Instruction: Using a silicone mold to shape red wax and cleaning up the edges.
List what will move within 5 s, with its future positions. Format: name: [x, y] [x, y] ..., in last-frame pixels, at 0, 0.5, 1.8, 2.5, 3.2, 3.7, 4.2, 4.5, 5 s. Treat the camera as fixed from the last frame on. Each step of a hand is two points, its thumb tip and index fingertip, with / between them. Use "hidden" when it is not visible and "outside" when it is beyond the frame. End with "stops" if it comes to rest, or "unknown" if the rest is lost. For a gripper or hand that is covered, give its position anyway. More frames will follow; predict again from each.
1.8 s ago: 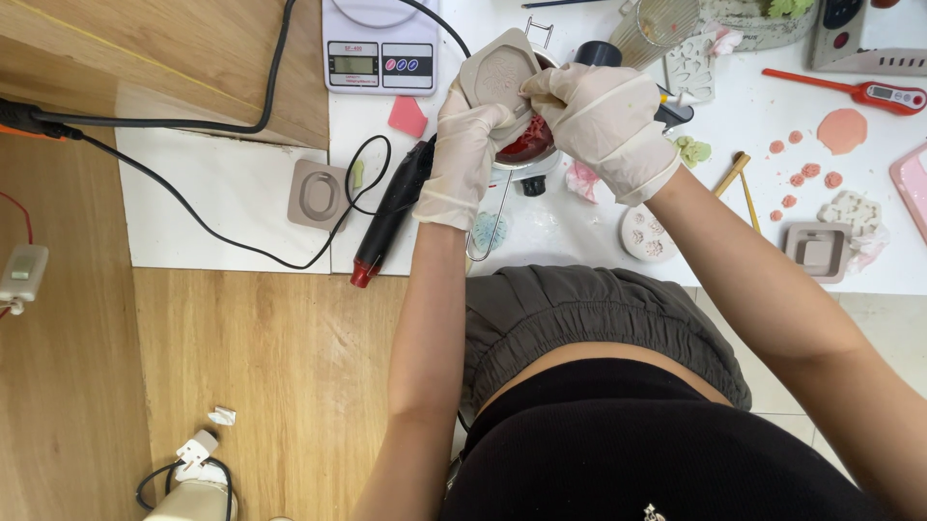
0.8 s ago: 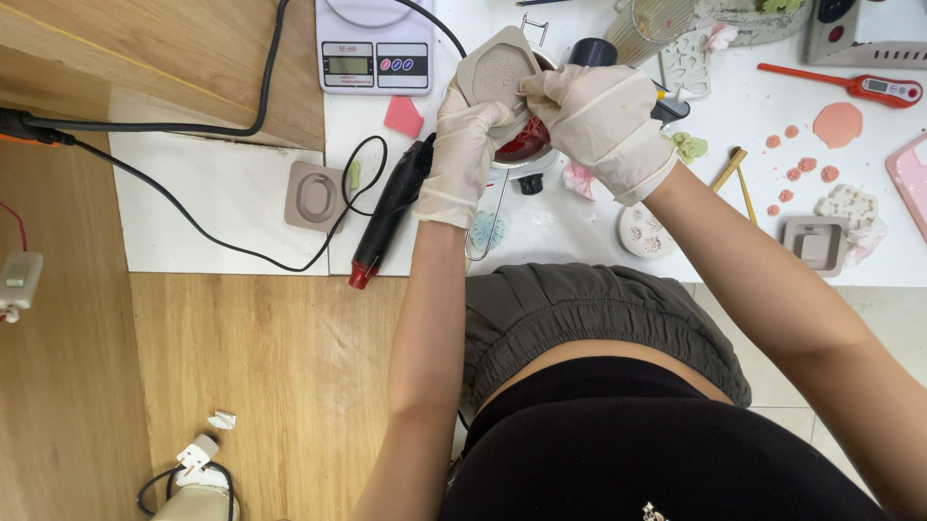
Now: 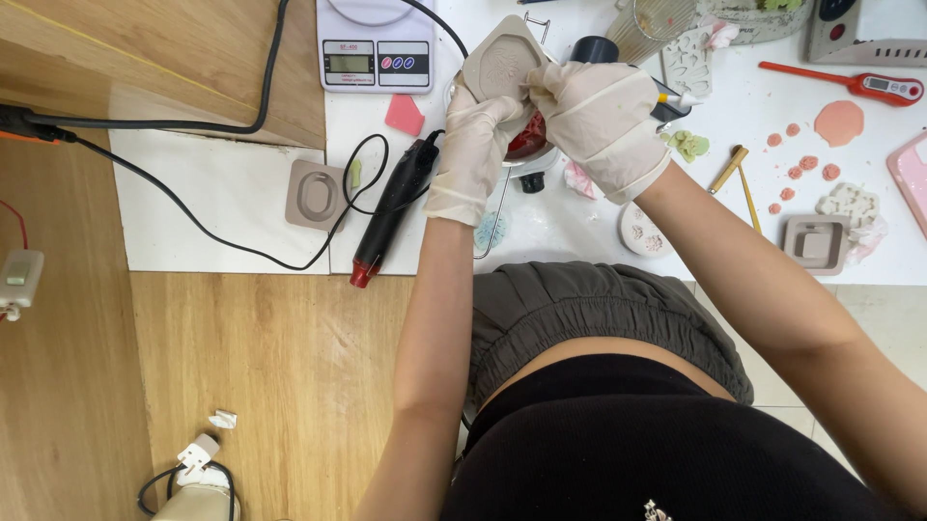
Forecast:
right hand: [534, 88]/[531, 81] [535, 85]/[536, 80] [526, 104]/[538, 98] [533, 83]/[546, 75] [535, 82]/[546, 71] [539, 79]/[548, 68] [553, 65]/[566, 60] [537, 77]/[550, 66] [531, 84]/[545, 74]

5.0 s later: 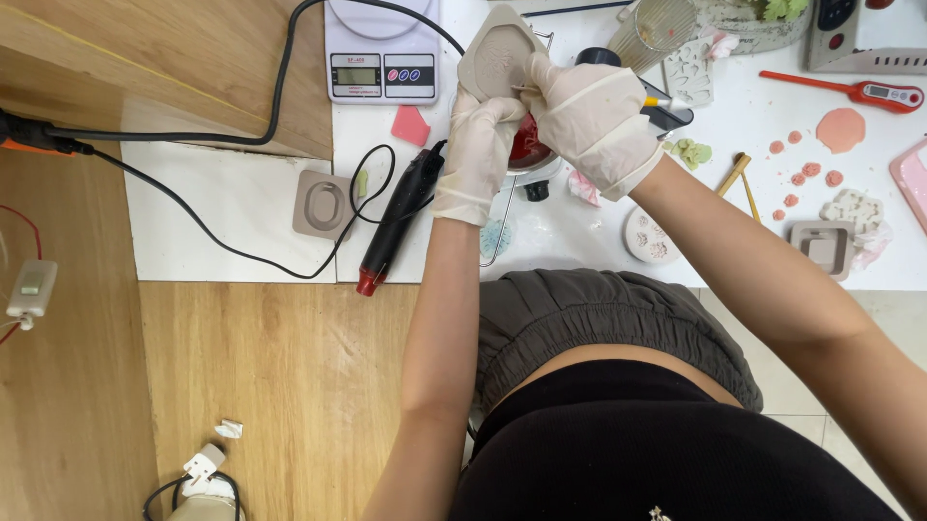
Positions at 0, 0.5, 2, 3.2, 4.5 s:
gray square silicone mold with round patterned cavity: [503, 55] [501, 53] [530, 73] [525, 87] [521, 88]
left hand: [513, 107]/[502, 58] [510, 108]/[499, 56] [509, 105]/[515, 54] [511, 131]/[508, 73] [524, 132]/[525, 75]
right hand: [526, 91]/[540, 81] [528, 101]/[527, 81] [563, 92]/[558, 80] [527, 118]/[523, 116] [535, 89]/[528, 75]

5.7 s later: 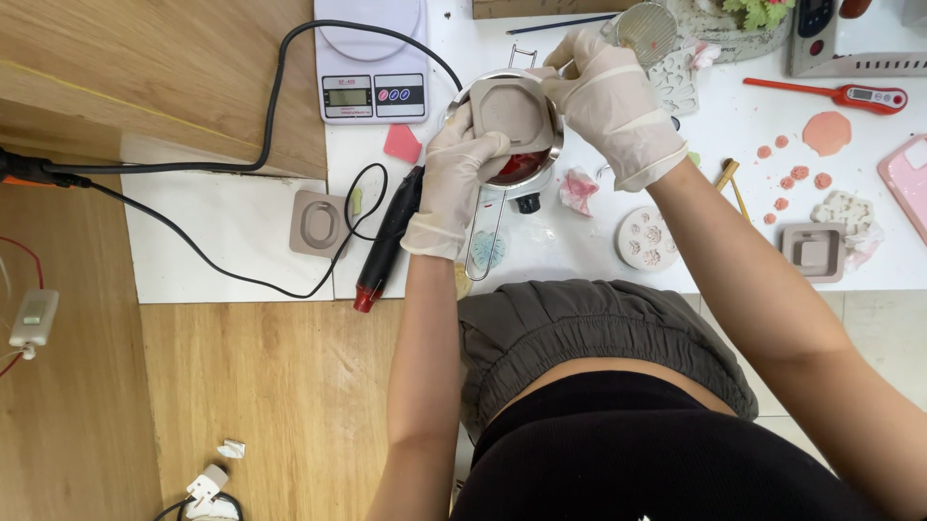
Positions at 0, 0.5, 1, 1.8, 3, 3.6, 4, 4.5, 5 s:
gray square silicone mold with round patterned cavity: [511, 116] [492, 143] [482, 117] [505, 118] [503, 137] [485, 138] [483, 134] [477, 125] [446, 129]
yellow-handled craft knife: hidden [597, 26] [519, 98] hidden hidden hidden hidden hidden hidden
left hand: [502, 137]/[494, 97] [478, 130]/[493, 113] [464, 110]/[471, 82] [463, 80]/[509, 75] [485, 133]/[497, 114] [485, 156]/[489, 108] [489, 158]/[487, 108] [469, 139]/[465, 94] [438, 142]/[434, 114]
right hand: [539, 76]/[552, 71] [516, 108]/[506, 102] [527, 101]/[525, 95] [512, 161]/[514, 152] [523, 110]/[526, 85] [498, 121]/[504, 109] [499, 136]/[511, 124] [523, 119]/[513, 122] [519, 116]/[510, 124]

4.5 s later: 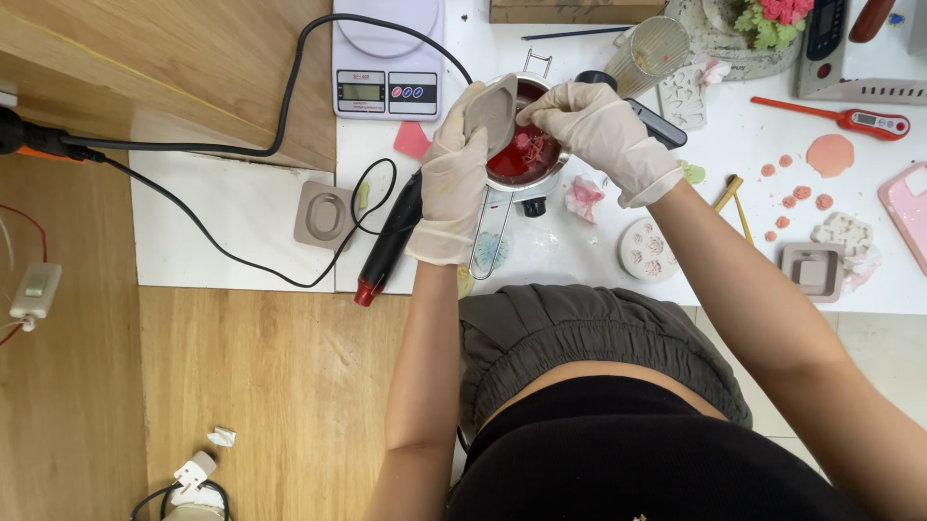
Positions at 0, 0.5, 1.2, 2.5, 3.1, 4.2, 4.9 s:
gray square silicone mold with round patterned cavity: [491, 117] [459, 119] [494, 127] [508, 142] [526, 141] [513, 134] [544, 133]
yellow-handled craft knife: hidden hidden [526, 105] [634, 136] hidden hidden [610, 191]
left hand: [482, 130]/[481, 85] [451, 131]/[448, 104] [493, 130]/[480, 99] [507, 156]/[515, 103] [536, 131]/[542, 122] [512, 100]/[514, 96] [497, 121]/[507, 101]
right hand: [536, 114]/[526, 117] [533, 111]/[522, 119] [531, 115]/[529, 100] [520, 119]/[531, 113] [549, 120]/[544, 118] [561, 142]/[532, 116] [588, 104]/[587, 105]

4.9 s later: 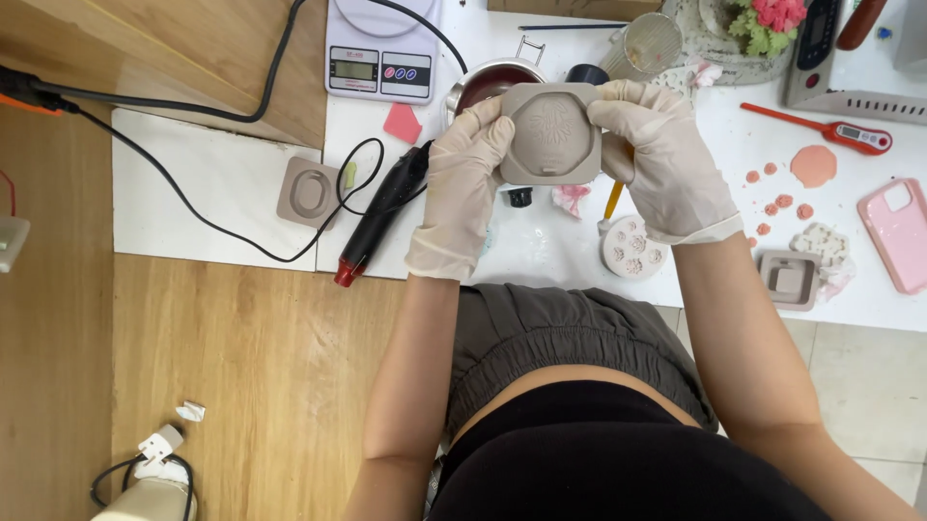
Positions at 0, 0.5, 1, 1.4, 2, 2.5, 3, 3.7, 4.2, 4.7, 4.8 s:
gray square silicone mold with round patterned cavity: [550, 133] [540, 138] [518, 109] [525, 96] [526, 96] [534, 94] [536, 92] [531, 99] [519, 97] [552, 136] [525, 137]
yellow-handled craft knife: [614, 197] [550, 219] [617, 176] [680, 135] [588, 120] [666, 155] [667, 164] [653, 170] [632, 189] [610, 210] [611, 206]
left hand: [503, 118]/[513, 98] [509, 120]/[525, 99] [497, 100]/[498, 103] [508, 96]/[500, 104] [510, 93]/[509, 95] [520, 97]/[514, 104] [517, 97]/[523, 99] [515, 107]/[524, 114] [513, 108]/[505, 92] [542, 138]/[523, 133] [508, 131]/[490, 128]
right hand: [597, 107]/[596, 108] [567, 109]/[549, 112] [624, 92]/[637, 84] [548, 118]/[547, 90] [546, 114]/[543, 92] [547, 128]/[538, 100] [549, 123]/[544, 100] [542, 119]/[541, 107] [545, 108]/[546, 99] [586, 103]/[557, 114] [592, 106]/[580, 104]

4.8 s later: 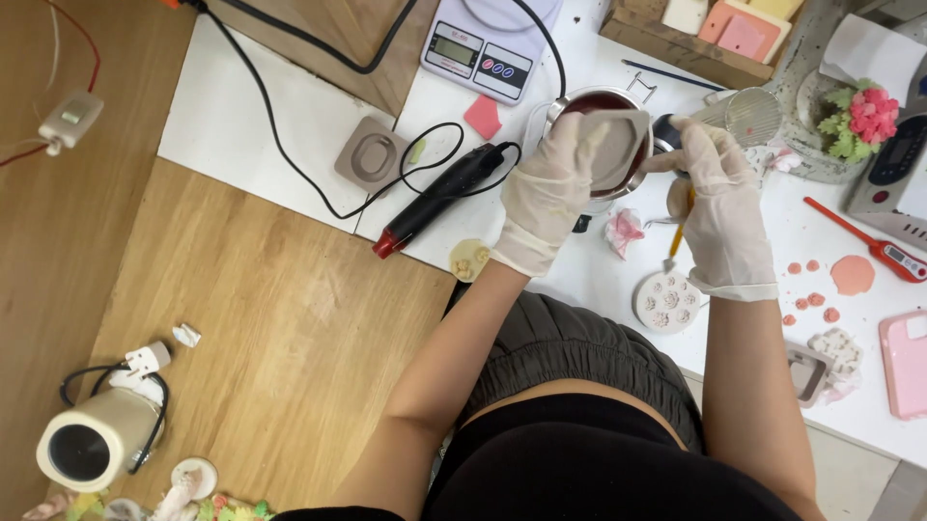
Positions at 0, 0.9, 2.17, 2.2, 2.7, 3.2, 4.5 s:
gray square silicone mold with round patterned cavity: [610, 148] [477, 184] [411, 289] [410, 281] hidden hidden [383, 253]
yellow-handled craft knife: [679, 232] [611, 236] [582, 284] [578, 277] [572, 279] [572, 279] [578, 262]
black heat gun with red nozzle: [439, 198] [439, 198] [439, 198] [439, 198] [439, 198] [420, 191] [323, 227]
left hand: [596, 137]/[579, 129] [488, 198]/[483, 135] [409, 276]/[394, 262] [407, 278]/[392, 261] [513, 241]/[445, 184] [436, 227]/[411, 220] [398, 288]/[362, 277]
right hand: [695, 133]/[678, 130] [576, 237]/[577, 210] [575, 293]/[572, 267] [574, 288]/[572, 258] [631, 279]/[633, 258] [631, 299]/[634, 283] [599, 273]/[599, 263]

